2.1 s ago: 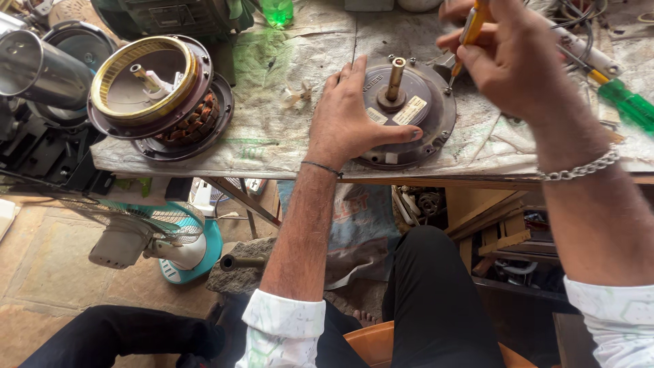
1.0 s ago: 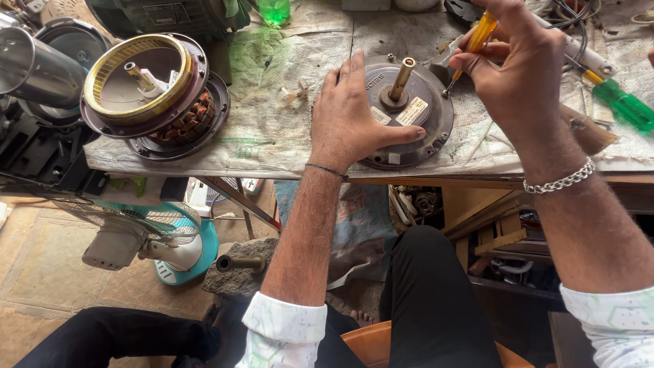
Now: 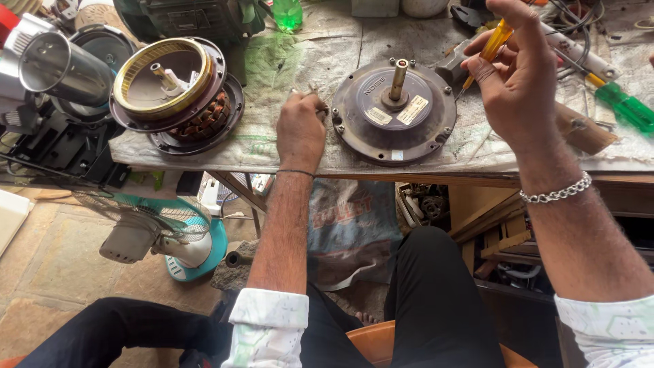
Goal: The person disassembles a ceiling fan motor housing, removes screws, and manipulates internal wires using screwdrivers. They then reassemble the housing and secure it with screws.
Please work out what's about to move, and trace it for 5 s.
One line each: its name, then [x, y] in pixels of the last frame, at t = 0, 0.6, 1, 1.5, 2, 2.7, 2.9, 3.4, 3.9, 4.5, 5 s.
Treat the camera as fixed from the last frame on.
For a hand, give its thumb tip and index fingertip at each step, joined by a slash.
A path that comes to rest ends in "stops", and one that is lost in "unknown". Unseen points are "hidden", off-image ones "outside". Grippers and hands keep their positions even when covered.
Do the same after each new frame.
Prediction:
small orange screwdriver: [490, 47] [488, 50] [486, 49] [474, 67] [419, 114] [432, 116] [433, 119] [427, 117] [429, 122] [438, 126] [448, 118]
small metal screw: hidden hidden hidden [383, 158] [397, 157] [416, 156] [417, 155] [418, 156] [419, 152] [416, 160] [419, 153]
left hand: [317, 112]/[320, 109] [378, 148]/[383, 145] [376, 151]/[383, 148] [385, 161]/[389, 151] [416, 165]/[408, 155] [420, 166]/[414, 153] [420, 167]/[414, 154] [420, 167]/[411, 156] [419, 165]/[411, 154] [422, 96]/[381, 64] [305, 82]/[310, 76]
right hand: [475, 59]/[489, 16] [475, 56]/[490, 13] [473, 59]/[487, 14] [452, 76]/[481, 38] [409, 127]/[407, 82] [413, 132]/[417, 88] [406, 135]/[413, 88] [415, 129]/[409, 88] [418, 131]/[411, 98] [429, 131]/[430, 107] [437, 122]/[448, 95]

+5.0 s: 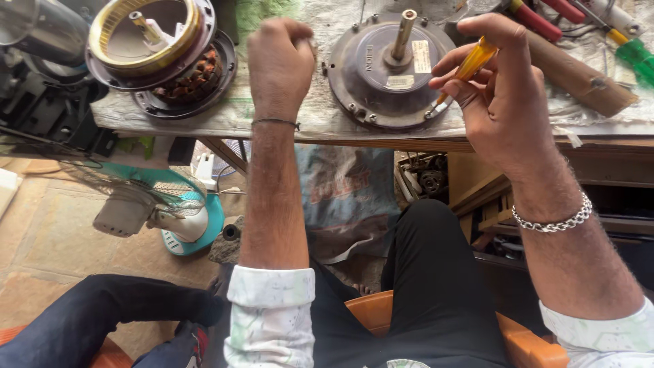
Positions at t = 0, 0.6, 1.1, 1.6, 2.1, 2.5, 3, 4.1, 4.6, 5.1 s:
small orange screwdriver: [466, 68] [464, 56] [470, 53] [471, 52] [488, 5] [452, 8] [359, 56] [348, 66] [338, 66] [356, 58]
small metal screw: [324, 68] [330, 64] [336, 61] [337, 62] [348, 98] [353, 109] [356, 110] [355, 112] [354, 109] [347, 110]
left hand: [304, 37]/[310, 31] [320, 57]/[325, 56] [326, 65]/[335, 58] [326, 67]/[336, 59] [346, 102]/[348, 95] [353, 117]/[358, 104] [355, 118]/[357, 105] [353, 120]/[356, 106] [352, 121]/[354, 106] [388, 25]/[394, 3]
right hand: [451, 74]/[469, 37] [446, 67]/[464, 21] [450, 67]/[470, 17] [452, 67]/[473, 13] [487, 11]/outside [458, 26]/outside [356, 74]/[341, 30] [334, 83]/[319, 33] [339, 75]/[310, 42] [352, 71]/[338, 41]

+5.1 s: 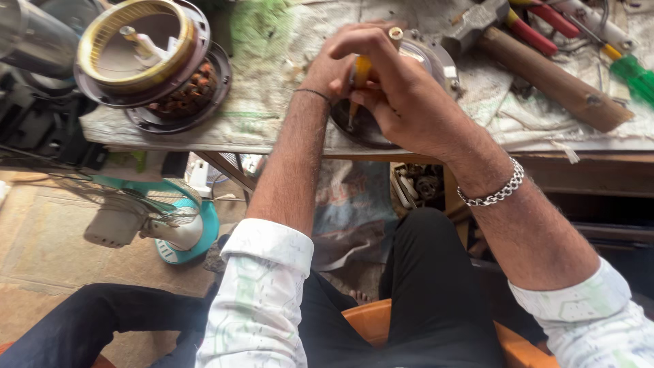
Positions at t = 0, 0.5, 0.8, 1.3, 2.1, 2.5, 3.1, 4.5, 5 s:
round grey fan motor housing with shaft: [390, 90] [404, 85] [398, 89] [396, 83] [396, 79] [393, 81] [400, 81] [393, 82] [392, 82]
small orange screwdriver: [360, 78] [405, 96] [403, 97] [412, 95] [511, 74] [504, 88] stops
large green screwdriver: [625, 67] [625, 67] [625, 67] hidden hidden [637, 49] hidden [473, 29] [481, 30]
small metal screw: [349, 129] [392, 137] [392, 141] [402, 134] [407, 130] [407, 130] [407, 130] [424, 122] [425, 121]
left hand: [390, 39]/[397, 17] [408, 65]/[377, 32] [412, 64]/[373, 31] [409, 60]/[363, 26] [401, 42]/[409, 27] [420, 60]/[390, 37] [418, 54]/[388, 25] [415, 50]/[379, 28] [417, 50]/[379, 28]
right hand: [355, 89]/[342, 61] [401, 106]/[386, 68] [403, 106]/[387, 84] [418, 68]/[399, 52] [561, 47]/[566, 39] [607, 59]/[639, 29] [602, 46]/[636, 15] [440, 71]/outside [438, 72]/outside

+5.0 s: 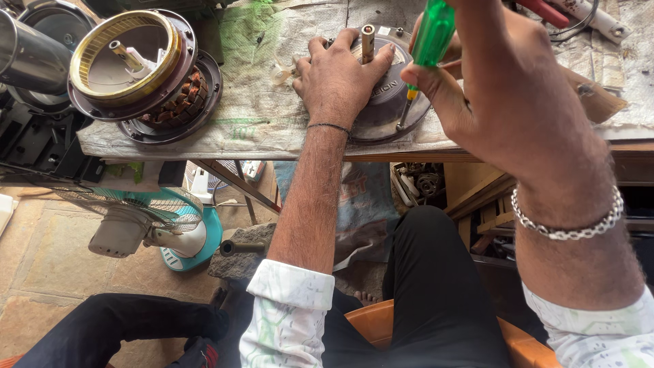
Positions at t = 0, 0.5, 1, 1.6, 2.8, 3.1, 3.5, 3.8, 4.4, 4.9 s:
round grey fan motor housing with shaft: [369, 87] [367, 87] [373, 89] [368, 87] [375, 92] [375, 96] [374, 98] [374, 95] [362, 102] [360, 98]
large green screwdriver: [429, 47] [422, 52] [422, 69] [461, 53] [467, 86] [474, 86] [471, 92] [475, 79] outside [434, 52]
small metal screw: [400, 127] [397, 128] [397, 134] [404, 124] [412, 122] [412, 127] [411, 129] [417, 126] hidden hidden
left hand: [392, 54]/[354, 33] [391, 54]/[353, 34] [394, 63]/[353, 23] [393, 55]/[350, 24] [392, 59]/[353, 30] [393, 66]/[351, 33] [392, 68]/[351, 36] [395, 58]/[352, 33] [372, 60]/[331, 67] [366, 53]/[333, 53]
right hand: [407, 79]/outside [398, 83]/outside [441, 7]/[406, 43] outside/[465, 61] [556, 16]/[553, 60] [540, 17]/[541, 74] [551, 21]/[520, 86] [583, 1]/[511, 65] [498, 21]/outside [411, 80]/outside

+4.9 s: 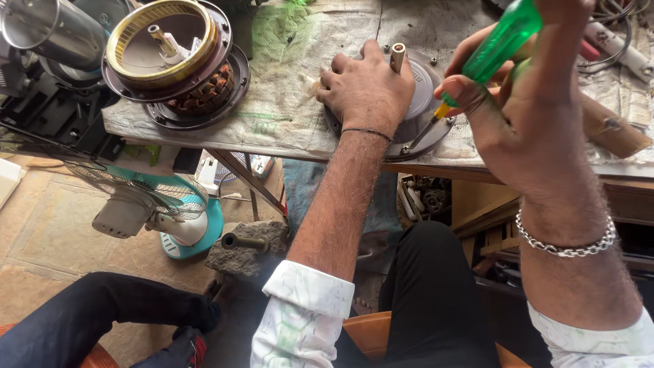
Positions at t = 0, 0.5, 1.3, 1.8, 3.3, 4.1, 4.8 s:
round grey fan motor housing with shaft: [388, 103] [390, 100] [395, 106] [397, 109] [398, 116] [391, 120] [404, 106]
large green screwdriver: [482, 63] [477, 59] [496, 73] [514, 102] [516, 115] [586, 47] [513, 70]
left hand: [402, 59]/[367, 56] [402, 59]/[367, 54] [420, 72]/[388, 34] [420, 79]/[381, 49] [423, 95]/[377, 62] [416, 79]/[372, 84] [420, 53]/[378, 39]
right hand: [452, 89]/[531, 6] [444, 88]/[514, 6] [535, 33]/[497, 80] [605, 36]/[535, 82] [603, 43]/[571, 111] [564, 67]/outside [492, 88]/[573, 29]

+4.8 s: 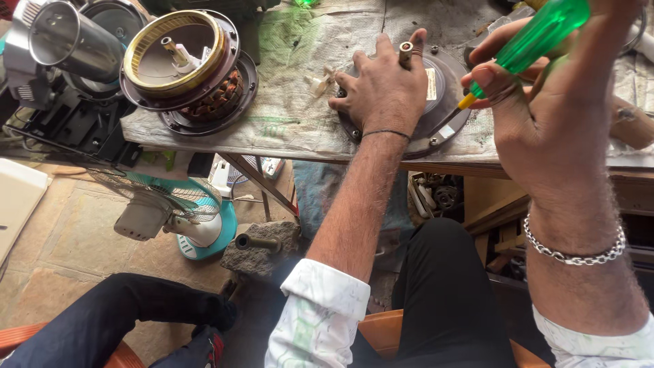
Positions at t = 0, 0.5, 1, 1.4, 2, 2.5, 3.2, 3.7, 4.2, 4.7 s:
round grey fan motor housing with shaft: [405, 100] [399, 101] [404, 105] [406, 108] [404, 107] [404, 112] [404, 113] [393, 109] [396, 117] [390, 121]
large green screwdriver: [511, 57] [503, 62] [501, 78] [499, 92] [505, 113] [515, 129] [498, 129] [530, 83] [549, 77] [559, 53]
small metal screw: [433, 141] [428, 143] [435, 153] [432, 148] [440, 143] [442, 145] [441, 141] [445, 137] [447, 159] hidden
left hand: [418, 46]/[376, 35] [418, 47]/[377, 50] [441, 82]/[389, 33] [434, 90]/[396, 45] [434, 85]/[388, 43] [430, 90]/[385, 42] [430, 95]/[386, 46] [405, 77]/[408, 48] [426, 82]/[387, 51] [426, 90]/[370, 74]
right hand: [492, 77]/[570, 13] [485, 83]/[548, 16] [529, 28]/[497, 34] [563, 8]/[555, 74] [577, 84]/[584, 105] [608, 67]/[549, 125] [555, 97]/[564, 148] [529, 58]/[564, 17] [494, 91]/[584, 17] [518, 74]/[622, 1]

